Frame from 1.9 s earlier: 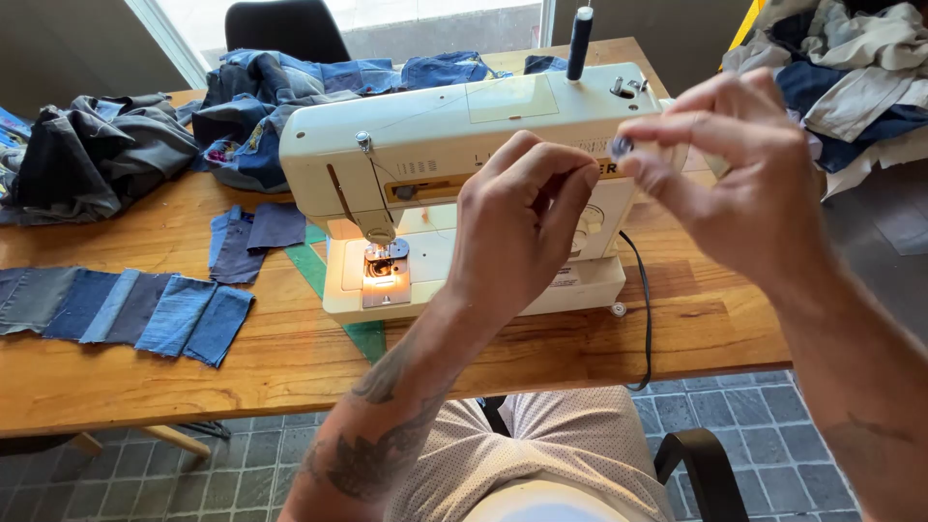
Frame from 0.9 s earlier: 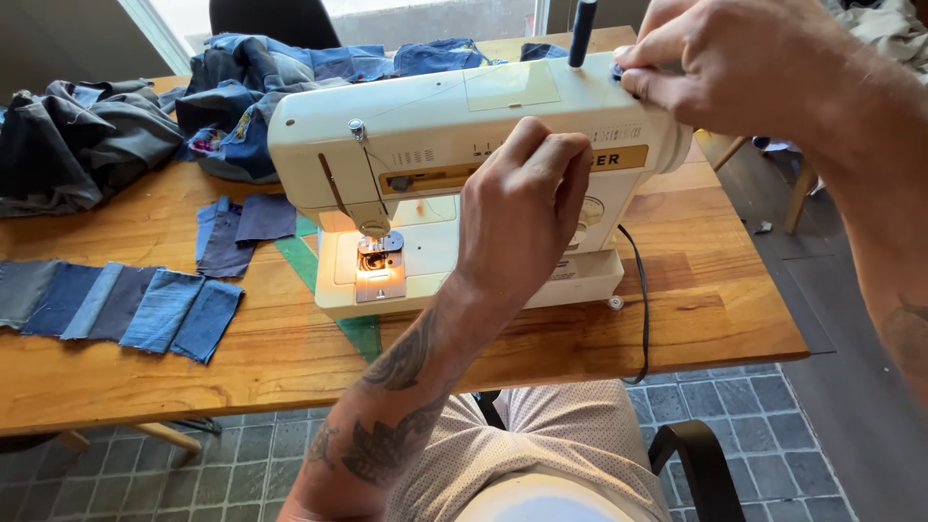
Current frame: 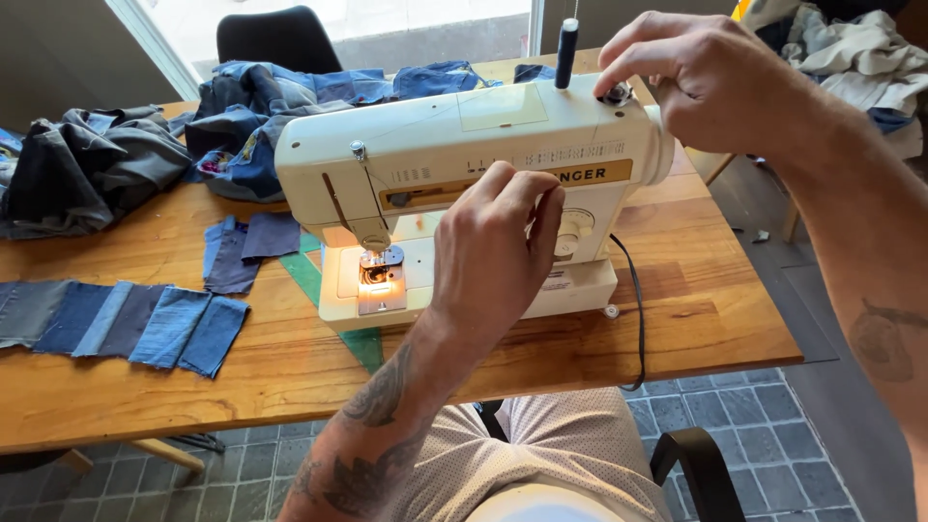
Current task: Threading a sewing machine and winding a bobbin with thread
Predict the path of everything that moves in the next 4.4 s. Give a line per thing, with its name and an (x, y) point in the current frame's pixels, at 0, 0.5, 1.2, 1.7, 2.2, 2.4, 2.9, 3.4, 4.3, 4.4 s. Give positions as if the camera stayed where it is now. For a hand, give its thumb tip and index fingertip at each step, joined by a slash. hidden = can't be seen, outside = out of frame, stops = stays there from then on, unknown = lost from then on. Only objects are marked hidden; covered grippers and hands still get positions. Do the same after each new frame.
strand of dark blue thread: (563, 186) (559, 195) (540, 136) (532, 137) (521, 141) (521, 139) hidden hidden hidden hidden
left hand: (556, 190)/(551, 195) (552, 199)/(544, 209) (503, 152)/(518, 157) (522, 142)/(526, 146) (513, 154)/(521, 143) (513, 149)/(520, 139) (524, 209)/(528, 198) (546, 297)/(542, 261) (433, 209)/(325, 143) (430, 210)/(325, 144)
right hand: (673, 77)/(601, 92) (704, 107)/(645, 41) (691, 111)/(641, 51) (677, 122)/(632, 58) (565, 185)/(555, 139) (570, 172)/(555, 123) (581, 96)/(576, 58) (576, 30)/(545, 38) (560, 35)/(546, 38) (559, 32)/(545, 41)

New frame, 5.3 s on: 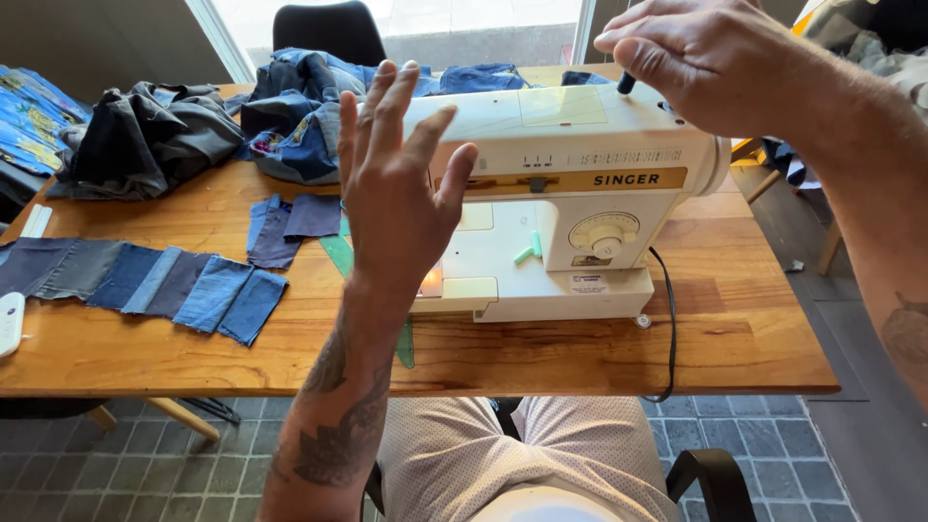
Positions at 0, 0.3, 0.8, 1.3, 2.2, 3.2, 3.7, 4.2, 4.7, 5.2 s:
strand of dark blue thread: hidden hidden (484, 124) (451, 134) (428, 136) (420, 136) (433, 121) (462, 147) (486, 148) (475, 174)
left hand: (470, 143)/(451, 108) (450, 134)/(444, 138) (432, 137)/(429, 140) (418, 146)/(418, 155) (438, 180)/(415, 114) (392, 133)/(389, 151) (407, 141)/(406, 142) (436, 159)/(437, 158) (446, 165)/(447, 164) (423, 165)/(419, 160)
right hand: (626, 43)/(607, 38) (621, 60)/(604, 41) (538, 127)/(530, 111) (475, 118)/(488, 128) (431, 132)/(441, 143) (438, 136)/(446, 142) (451, 101)/(466, 110) (481, 128)/(492, 138) (521, 133)/(517, 131) (520, 186)/(522, 193)

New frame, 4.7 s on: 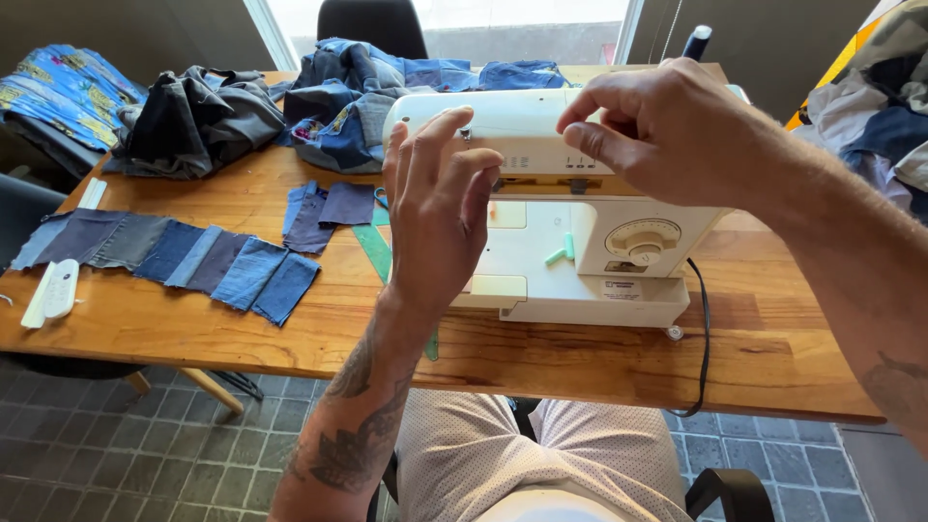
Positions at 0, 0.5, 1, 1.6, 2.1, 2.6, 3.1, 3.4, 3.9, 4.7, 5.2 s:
strand of dark blue thread: (532, 148) (520, 174) (518, 183) (552, 184) (559, 159) (570, 159) (538, 154) (524, 101) stops
left hand: (492, 163)/(494, 163) (469, 162)/(466, 157) (447, 159)/(450, 159) (490, 160)/(495, 161) (450, 160)/(444, 130) (476, 162)/(435, 114) (473, 163)/(435, 115) (475, 165)/(433, 113) (465, 175)/(437, 111) stops
right hand: (571, 134)/(566, 132) (566, 188)/(566, 196) (566, 207)/(574, 213) (599, 205)/(610, 216) (619, 169)/(636, 166) (640, 169)/(653, 158) (591, 176)/(600, 165) (630, 162)/(631, 126) (761, 243)/(764, 229) (646, 213)/(676, 156) (649, 214)/(676, 159)

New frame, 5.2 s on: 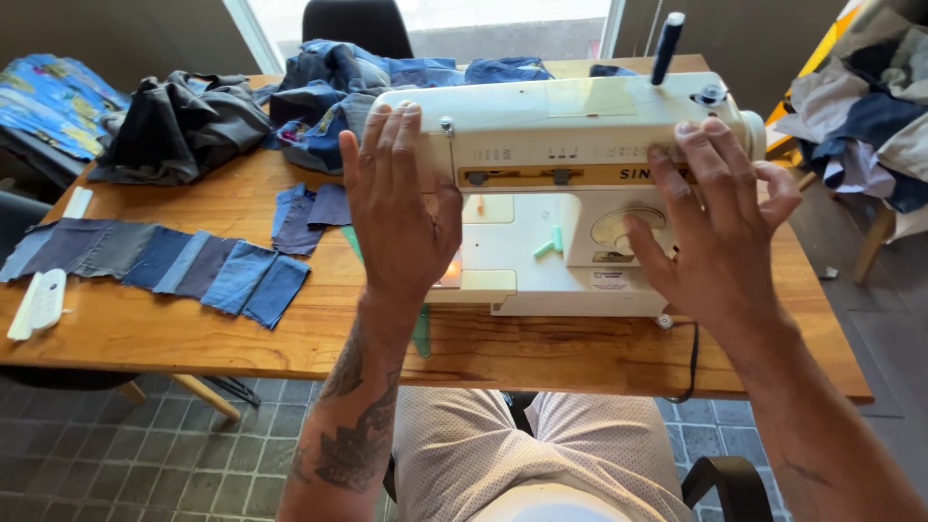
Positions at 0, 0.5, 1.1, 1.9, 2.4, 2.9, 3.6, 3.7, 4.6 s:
right hand: (629, 210)/(653, 154) (632, 210)/(651, 155) (622, 212)/(650, 153) (692, 36)/(663, 15) (695, 47)/(658, 33) (699, 42)/(656, 32) (705, 45)/(656, 39) (704, 37)/(655, 36) (717, 32)/(661, 33)

